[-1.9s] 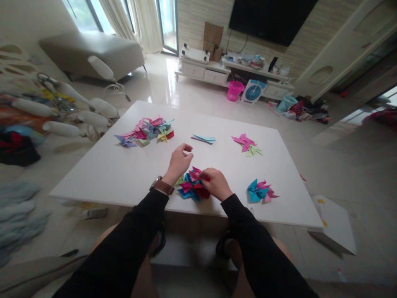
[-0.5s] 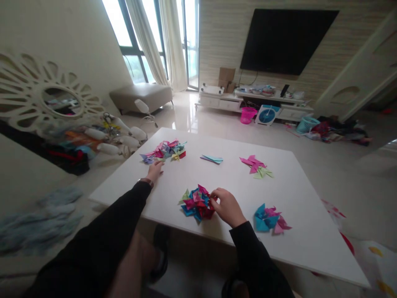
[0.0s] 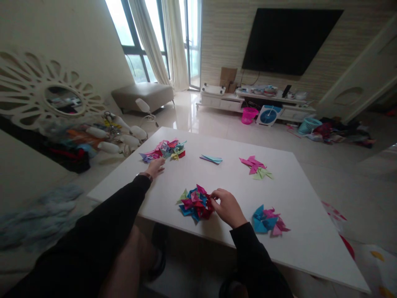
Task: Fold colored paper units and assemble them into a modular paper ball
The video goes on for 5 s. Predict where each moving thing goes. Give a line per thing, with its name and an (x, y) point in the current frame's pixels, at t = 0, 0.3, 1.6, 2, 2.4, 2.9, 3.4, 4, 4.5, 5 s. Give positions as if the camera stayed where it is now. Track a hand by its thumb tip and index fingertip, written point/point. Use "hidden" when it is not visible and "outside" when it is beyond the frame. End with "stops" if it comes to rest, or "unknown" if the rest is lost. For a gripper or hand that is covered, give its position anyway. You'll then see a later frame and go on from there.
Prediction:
light green origami piece: hidden hidden (216, 185) (215, 186) (214, 187) (213, 197) (208, 201) stops
right hand: (213, 199)/(210, 202) (215, 199)/(212, 202) (223, 192)/(219, 191) (222, 191)/(218, 191) (221, 193)/(217, 192) (218, 202)/(217, 203) (212, 206)/(212, 208) (225, 212)/(223, 212) (224, 209)/(223, 209) (223, 207)/(222, 208)

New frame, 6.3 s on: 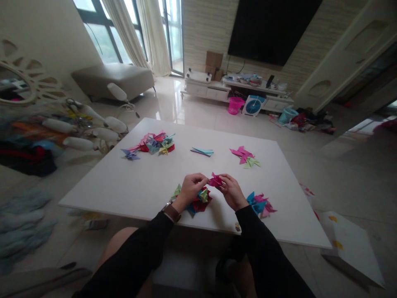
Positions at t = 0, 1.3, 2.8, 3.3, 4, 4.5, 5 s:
magenta paper crane: (215, 180) (224, 176) (222, 175) (225, 176) (222, 178) (225, 182) (287, 197)
left hand: (209, 179)/(210, 184) (225, 177)/(221, 177) (221, 179)/(216, 178) (223, 181)/(218, 178) (223, 182)/(217, 181) (220, 186)/(215, 182) (213, 182)/(209, 179)
right hand: (220, 176)/(220, 177) (227, 176)/(228, 177) (223, 180)/(224, 178) (223, 178)/(225, 178) (223, 178)/(221, 179) (229, 180)/(228, 182) (289, 193)/(289, 197)

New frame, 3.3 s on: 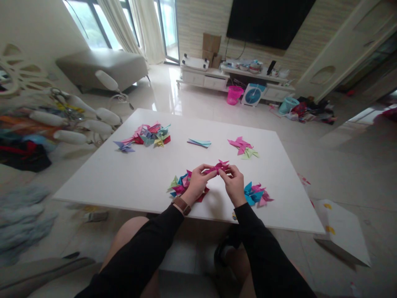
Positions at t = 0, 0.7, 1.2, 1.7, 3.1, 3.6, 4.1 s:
magenta paper crane: (221, 166) (218, 169) (221, 172) (283, 186) (273, 195) stops
left hand: (219, 172)/(214, 169) (219, 173)/(213, 172) (216, 177)/(211, 173) (208, 173)/(205, 171) (208, 175)/(205, 172) (201, 161)/(211, 154) (198, 162)/(215, 156)
right hand: (219, 169)/(221, 169) (219, 169)/(217, 170) (225, 171)/(224, 173) (286, 183)/(286, 187) (267, 176)/(267, 175) (188, 166)/(192, 151) (208, 157)/(212, 145)

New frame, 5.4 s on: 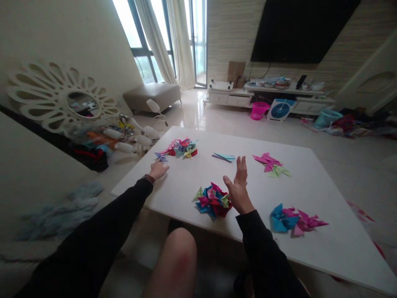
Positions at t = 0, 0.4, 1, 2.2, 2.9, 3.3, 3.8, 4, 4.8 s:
lavender paper crane: (161, 157) (179, 163) (233, 179) (235, 173) (236, 168) (236, 166) (232, 168) (231, 169) (231, 192)
right hand: (225, 176)/(238, 157) (221, 177)/(231, 158) (249, 178)/(250, 175) (237, 178)/(242, 175) (238, 174)/(240, 174) (238, 173)/(240, 173) (243, 174)/(243, 174) (244, 173)/(243, 174) (240, 181)/(237, 175)

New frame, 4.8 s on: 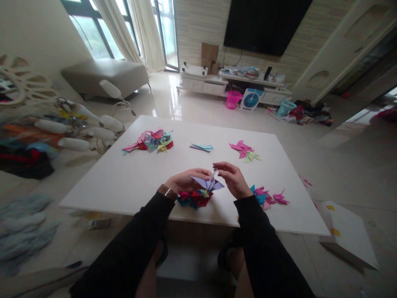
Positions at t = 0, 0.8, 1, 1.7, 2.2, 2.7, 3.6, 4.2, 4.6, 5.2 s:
lavender paper crane: (208, 183) (260, 169) (290, 188) (277, 202) (276, 206) stops
pale blue paper crane: (166, 139) (166, 139) (166, 139) (166, 139) (166, 139) (166, 139) (166, 139) hidden hidden (212, 156)
left hand: (210, 179)/(211, 178) (207, 172)/(208, 170) (204, 171)/(206, 168) (206, 172)/(207, 169) (204, 172)/(205, 169) (183, 160)/(186, 160) (160, 152)/(154, 147) unknown
right hand: (217, 171)/(214, 165) (267, 172)/(266, 172) (295, 190)/(294, 191) (286, 207)/(285, 205) (276, 194)/(275, 190) (175, 176)/(174, 166) (205, 183)/(203, 172) (205, 177)/(203, 168) (206, 180)/(204, 171) (223, 164)/(221, 162)

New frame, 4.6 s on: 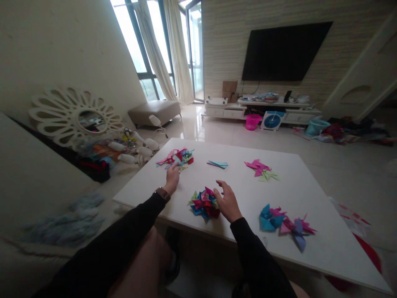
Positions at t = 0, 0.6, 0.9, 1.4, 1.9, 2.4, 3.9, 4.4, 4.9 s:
pale blue paper crane: hidden (217, 165) (210, 163) (206, 175) (208, 171) (207, 175) (206, 173) (206, 174) (207, 178)
right hand: (216, 189)/(215, 182) (231, 176)/(230, 175) (223, 174)/(224, 172) (217, 183)/(219, 175) (217, 179)/(220, 172) (220, 183)/(221, 175) (218, 178)/(219, 176) (217, 180)/(217, 177) (215, 184)/(214, 182)

